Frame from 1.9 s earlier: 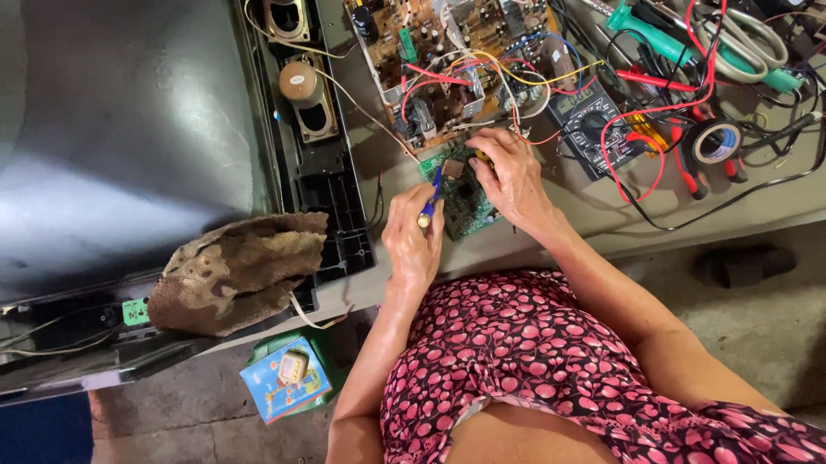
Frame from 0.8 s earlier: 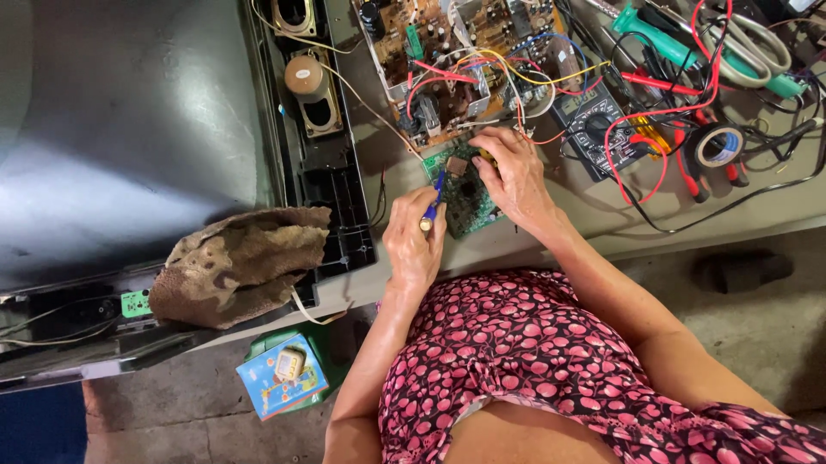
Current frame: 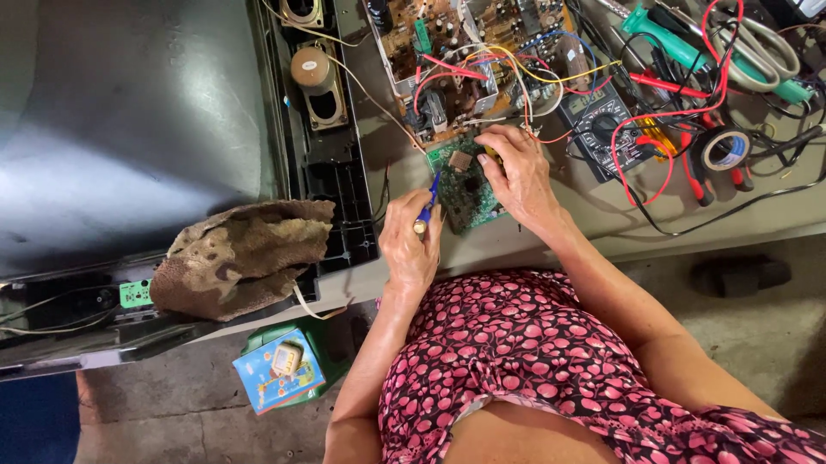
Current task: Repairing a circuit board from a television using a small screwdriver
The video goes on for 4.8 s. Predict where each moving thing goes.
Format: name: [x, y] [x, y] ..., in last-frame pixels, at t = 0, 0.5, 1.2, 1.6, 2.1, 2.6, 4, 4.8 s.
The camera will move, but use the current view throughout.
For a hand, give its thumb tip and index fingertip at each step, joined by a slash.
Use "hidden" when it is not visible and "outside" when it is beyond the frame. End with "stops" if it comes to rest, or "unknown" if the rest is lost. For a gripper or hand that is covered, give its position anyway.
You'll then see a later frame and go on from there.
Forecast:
small blue screwdriver: [429, 204] [423, 196] [437, 204] [433, 196] [433, 192] [434, 190] [436, 200] [455, 196]
left hand: [435, 203]/[430, 194] [433, 197]/[428, 188] [443, 204]/[439, 194] [442, 199]/[438, 187] [441, 196]/[436, 186] [442, 194]/[436, 182] [443, 200]/[438, 193] [476, 209]/[451, 183]
right hand: [481, 155]/[477, 140] [481, 155]/[478, 140] [480, 154]/[476, 139] [480, 155]/[477, 140] [480, 154]/[477, 140] [480, 154]/[476, 140] [480, 154]/[477, 139] [461, 188]/[460, 182]

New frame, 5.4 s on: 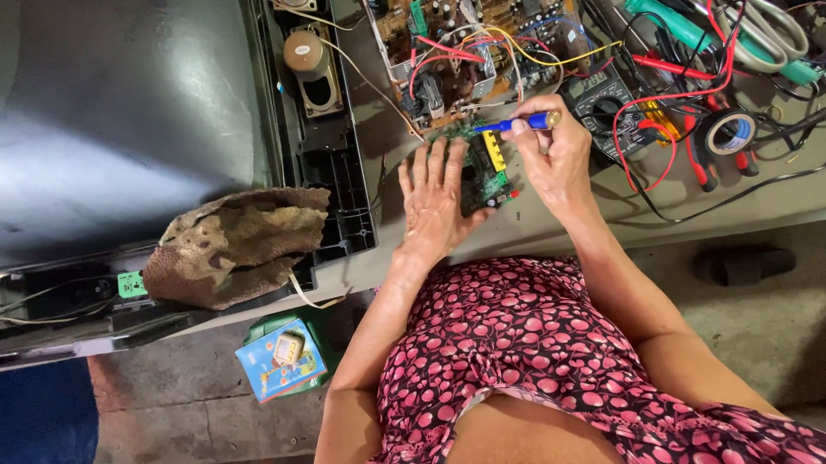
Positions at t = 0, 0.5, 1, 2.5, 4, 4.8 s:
small blue screwdriver: [514, 125] [512, 123] [508, 119] [513, 118] [488, 125] [503, 121]
left hand: [488, 220]/[459, 143] [487, 218]/[452, 137] [486, 217]/[449, 138] [487, 216]/[447, 140] [484, 220]/[438, 148] [479, 221]/[439, 145]
right hand: [517, 125]/[520, 117] [514, 120]/[515, 115] [506, 116]/[511, 112] [512, 119]/[513, 113] [492, 124]/[492, 115] [508, 117]/[507, 111]

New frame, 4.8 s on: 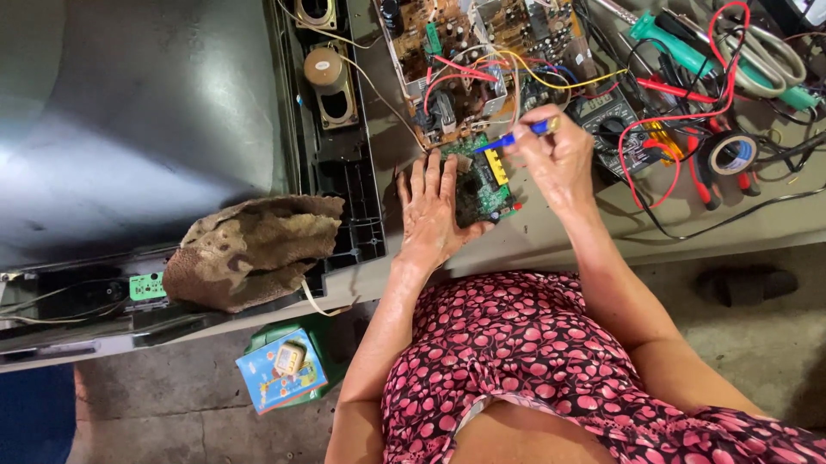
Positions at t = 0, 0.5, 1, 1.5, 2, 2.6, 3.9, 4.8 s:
small blue screwdriver: [515, 137] [522, 136] [522, 130] [514, 138] [511, 143] [507, 183] [497, 195] [489, 197]
right hand: [520, 133]/[519, 127] [525, 133]/[522, 127] [527, 125]/[523, 120] [522, 134]/[520, 126] [515, 133]/[510, 129] [505, 185]/[506, 172] [490, 200]/[490, 194] [483, 202]/[484, 195]

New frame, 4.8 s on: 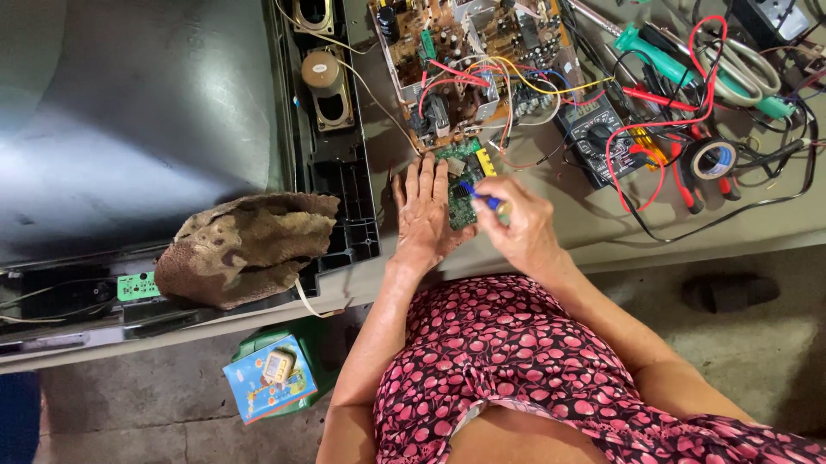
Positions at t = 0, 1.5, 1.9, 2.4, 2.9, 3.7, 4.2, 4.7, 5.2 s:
small blue screwdriver: [483, 196] [487, 192] [482, 198] [483, 195] [486, 193] [496, 192] [470, 202] [465, 208] [460, 209]
left hand: [474, 234]/[442, 164] [473, 232]/[443, 164] [473, 232]/[443, 163] [476, 232]/[443, 162] [477, 233]/[443, 163] [474, 233]/[433, 161] [464, 234]/[427, 167] [458, 232]/[427, 168] [454, 234]/[426, 168]
right hand: [477, 201]/[478, 194] [480, 200]/[482, 193] [479, 203]/[478, 194] [481, 198]/[480, 190] [485, 194]/[481, 185] [493, 197]/[492, 186] [461, 209]/[461, 199] [457, 213]/[456, 203] [452, 216]/[452, 208]

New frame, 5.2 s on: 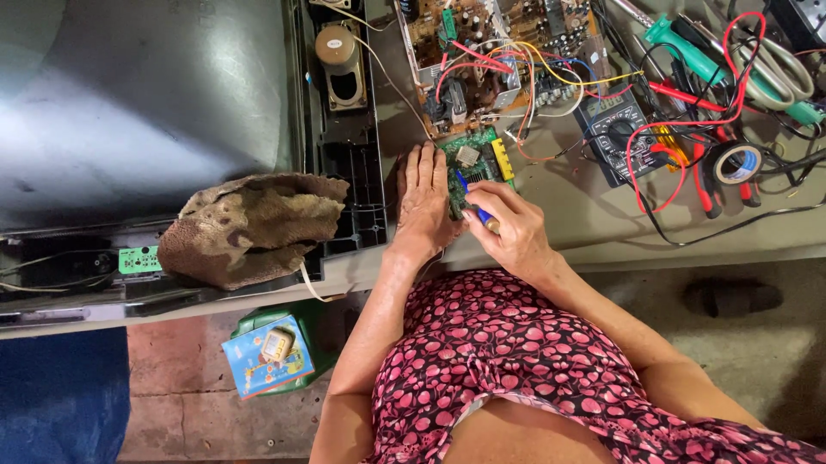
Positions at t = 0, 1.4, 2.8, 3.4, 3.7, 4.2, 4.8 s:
small blue screwdriver: [475, 201] [472, 201] [520, 160] [479, 196] [476, 194] [474, 196] [477, 189]
left hand: [464, 226]/[440, 156] [462, 229]/[440, 156] [481, 224]/[441, 152] [470, 224]/[441, 156] stops
right hand: [466, 208]/[466, 199] [465, 211]/[464, 195] [537, 153]/[529, 151] [469, 203]/[469, 192] [468, 202]/[466, 193] [466, 205]/[464, 193] [473, 201]/[469, 188]

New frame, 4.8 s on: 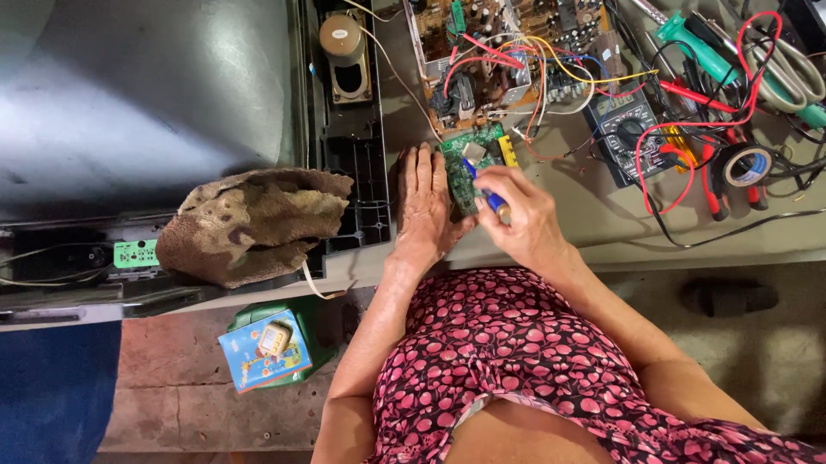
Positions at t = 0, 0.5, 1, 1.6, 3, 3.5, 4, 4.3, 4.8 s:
right hand: [480, 200]/[477, 187] [467, 201]/[461, 190] [463, 202]/[459, 191] [467, 204]/[463, 191] [474, 201]/[470, 188] [477, 203]/[472, 192] stops

